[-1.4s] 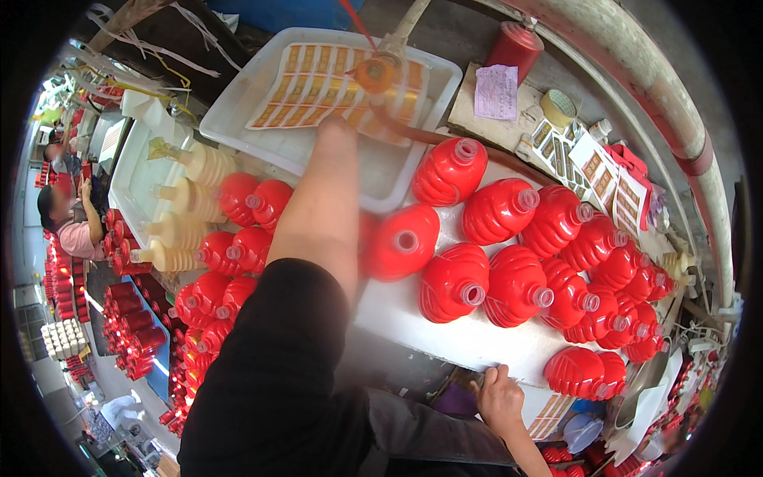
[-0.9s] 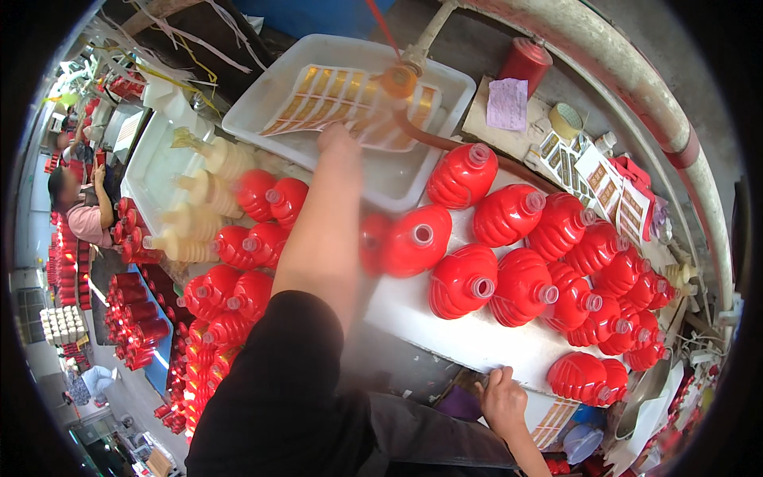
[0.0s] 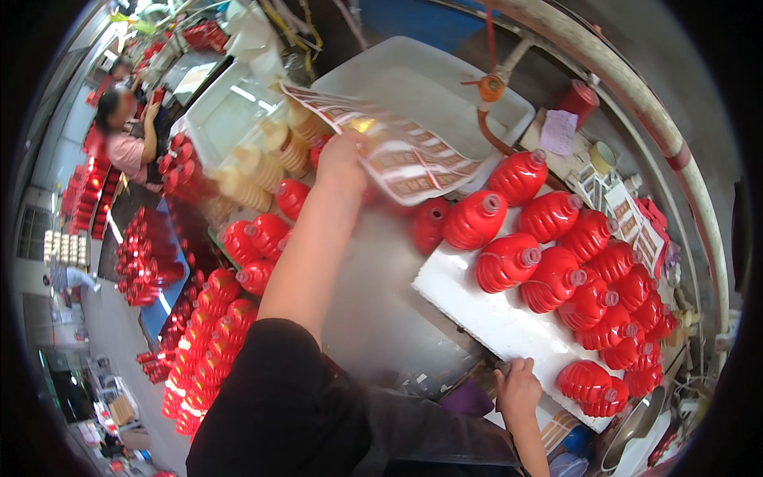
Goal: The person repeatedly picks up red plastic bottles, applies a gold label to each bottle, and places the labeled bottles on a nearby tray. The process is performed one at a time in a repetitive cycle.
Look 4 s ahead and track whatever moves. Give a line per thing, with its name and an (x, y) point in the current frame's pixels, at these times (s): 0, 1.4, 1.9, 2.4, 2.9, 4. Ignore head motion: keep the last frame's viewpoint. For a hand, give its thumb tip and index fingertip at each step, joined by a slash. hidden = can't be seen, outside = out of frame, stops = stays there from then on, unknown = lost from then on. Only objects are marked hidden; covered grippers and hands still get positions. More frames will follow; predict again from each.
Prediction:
sheet of gold labels: (393, 149) (386, 200) (358, 222) (358, 217) (367, 254) (400, 315)
brown scraper: (501, 370) (446, 296) (442, 315) (428, 311) (448, 317) (458, 371)
left hand: (362, 135)/(362, 129) (296, 167)/(306, 161) (273, 229)/(271, 215) (274, 222)/(274, 207) (304, 244)/(298, 220) (336, 295)/(335, 282)
right hand: (496, 373)/(515, 366) (435, 267)/(428, 246) (429, 288)/(420, 267) (418, 271)/(407, 253) (429, 270)/(422, 256) (448, 353)/(440, 350)

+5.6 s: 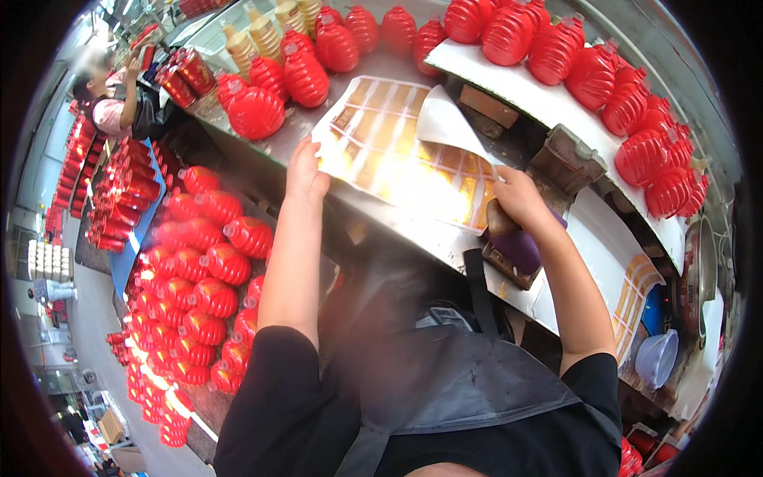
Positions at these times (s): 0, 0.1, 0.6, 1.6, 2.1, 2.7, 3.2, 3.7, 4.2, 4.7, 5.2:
sheet of gold labels: (405, 153) (403, 150) (421, 149) (414, 146) stops
brown scraper: (498, 218) (495, 223) (510, 255) (535, 326) (503, 364) (640, 248) (662, 181) hidden (688, 300) (701, 317) (716, 340)
red ribbed bottle: (644, 157) (644, 157) (644, 157) (644, 157) (644, 157) (644, 157) (634, 162) hidden (693, 282) (698, 284) (710, 276)
left hand: (317, 143)/(321, 132) (320, 140)/(320, 125) (335, 123)/(326, 108) (512, 221)/(522, 206) (522, 248)/(534, 223) (516, 271)/(539, 247) (509, 268)/(534, 249) (515, 244)/(529, 226) (508, 242)/(523, 226) (514, 245)/(529, 226) (556, 241)/(578, 216)
right hand: (491, 183)/(484, 174) (490, 183)/(481, 174) (506, 195)/(504, 182) (530, 285)/(532, 268) (496, 334)/(494, 345) (652, 202)/(658, 189) (657, 141)/(663, 146) unknown

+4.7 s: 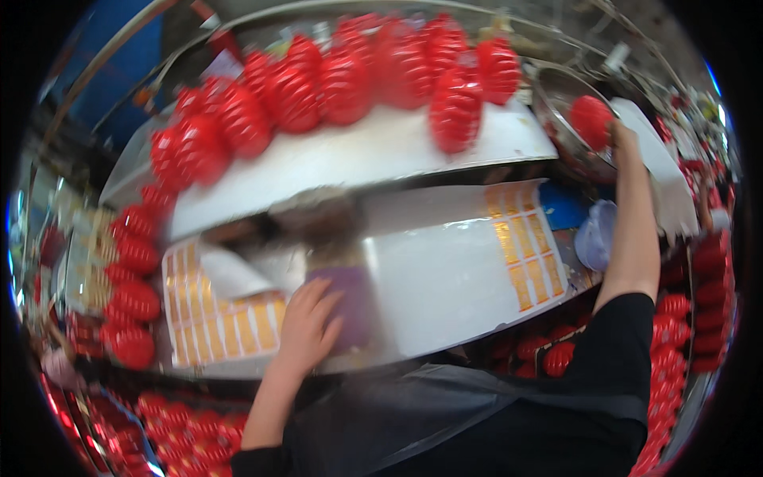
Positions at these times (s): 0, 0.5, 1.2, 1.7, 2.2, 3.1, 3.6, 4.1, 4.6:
brown scraper: (621, 152) (659, 164) (408, 298) (398, 326) (392, 322) (378, 310) (376, 309) (375, 308) (384, 298)
red ribbed bottle: (591, 122) (592, 121) (329, 269) (328, 274) (328, 270) (325, 275) (327, 275) (319, 275) (318, 276)
gold label with red characters: (520, 289) (520, 289) (520, 289) (520, 289) (518, 284) (327, 245) (333, 263) (330, 267) (328, 270)
left hand: (340, 318)/(338, 294) (352, 304)/(349, 269) (336, 275)/(303, 233) (326, 286)/(284, 246) (319, 288)/(282, 249) (314, 268)/(296, 232) (326, 247)/(309, 225) (347, 298)/(297, 245) (332, 291)/(292, 242)
right hand: (611, 119)/(608, 124) (643, 103)/(641, 106) (351, 258)/(362, 215) (383, 280)/(394, 247) (527, 322)/(522, 302) (361, 271)/(344, 265) (368, 313)/(342, 302) (343, 276)/(327, 244) (342, 264)/(325, 224)

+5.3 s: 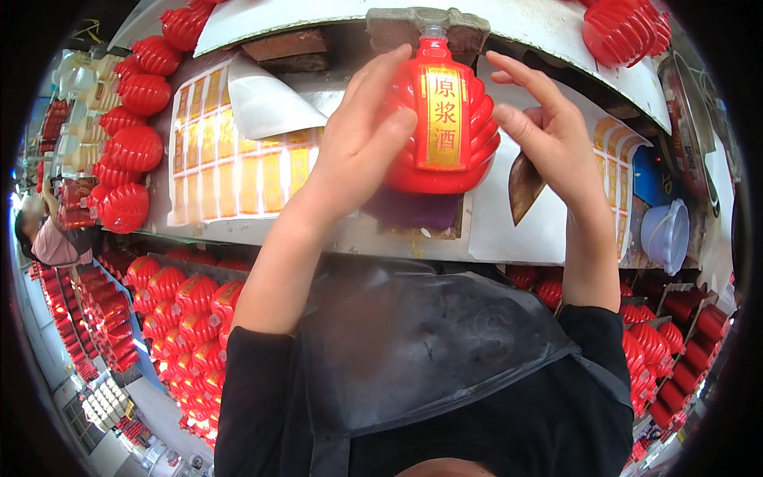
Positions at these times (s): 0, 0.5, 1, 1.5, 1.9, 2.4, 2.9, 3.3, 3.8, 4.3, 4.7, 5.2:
brown scraper: (525, 187) (504, 212) (512, 210) (514, 209) (512, 208) (520, 192) (506, 192) (479, 81) (456, 188) (458, 154) (445, 80) (432, 218)
left hand: (415, 117)/(403, 56) (441, 149)/(411, 65) (401, 120)/(405, 67) unknown
right hand: (488, 115)/(482, 56) (461, 149)/(476, 68) (476, 134)/(475, 71) (481, 131)/(477, 73) (485, 129)/(477, 73) (483, 115)/(470, 62) (464, 139)/(456, 74) (481, 83)/(464, 57) (478, 187)/(473, 180) (471, 151)/(462, 121) (449, 67)/(433, 34) (461, 223)/(447, 216)

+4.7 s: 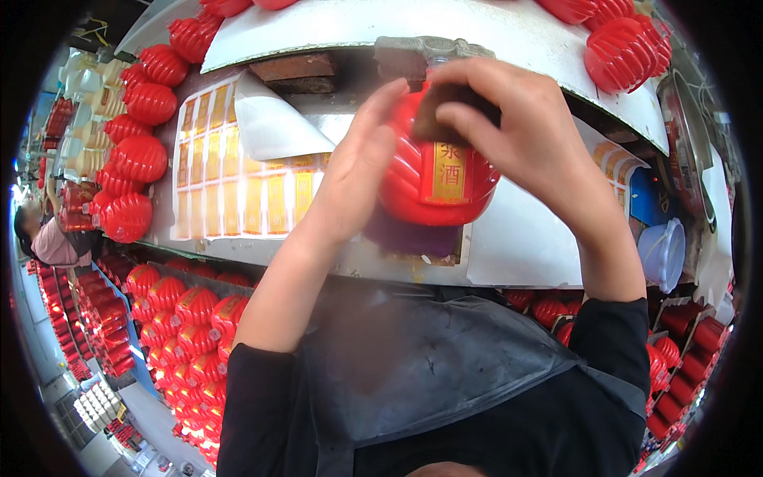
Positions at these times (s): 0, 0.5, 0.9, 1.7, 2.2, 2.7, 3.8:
brown scraper: (451, 113) (433, 248) (508, 135) (483, 117) (447, 241) (526, 140) (351, 143)
red ribbed bottle: (439, 161) (436, 157) (438, 179) (437, 179) (430, 158) (428, 175) (286, 329)
gold label with red characters: (449, 161) (447, 151) (459, 197) (456, 187) (445, 159) (452, 197) (276, 387)
left hand: (388, 123)/(400, 85) (408, 89)/(422, 92) (418, 130)/(430, 116) (439, 126)/(418, 99) (413, 91)/(412, 89) (454, 99)/(451, 84) (238, 383)/(224, 375)
right hand: (454, 100)/(441, 67) (461, 252)/(448, 246) (498, 139)/(499, 95) (495, 111)/(487, 75) (461, 263)/(451, 257) (518, 145)/(521, 108) (337, 127)/(317, 101)

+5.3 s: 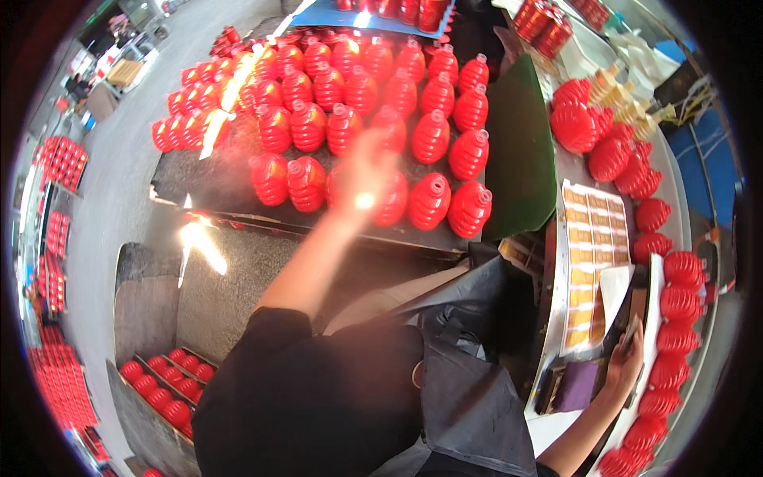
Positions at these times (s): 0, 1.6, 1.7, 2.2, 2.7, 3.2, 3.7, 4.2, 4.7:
brown scraper: (628, 337) (607, 389) (607, 387) (595, 383) (602, 468) outside outside outside outside
red ribbed bottle: (620, 465) (620, 465) (620, 465) (620, 465) (621, 464) (608, 465) outside outside outside
green plastic sheet: (520, 149) (422, 71) (411, 74) (386, 119) (592, 229) stops
left hand: (389, 158)/(382, 137) (239, 23)/(267, 9) (225, 45)/(246, 31) (213, 113)/(196, 114) (640, 287)/(658, 273) (623, 319)/(626, 322) (629, 338)/(630, 342) (616, 301)/(617, 302) (622, 367)/(625, 372)
right hand: (636, 333)/(640, 318) (617, 387)/(624, 372) (617, 386)/(623, 371) (605, 384)/(611, 371) (629, 457)/(621, 455) outside unknown

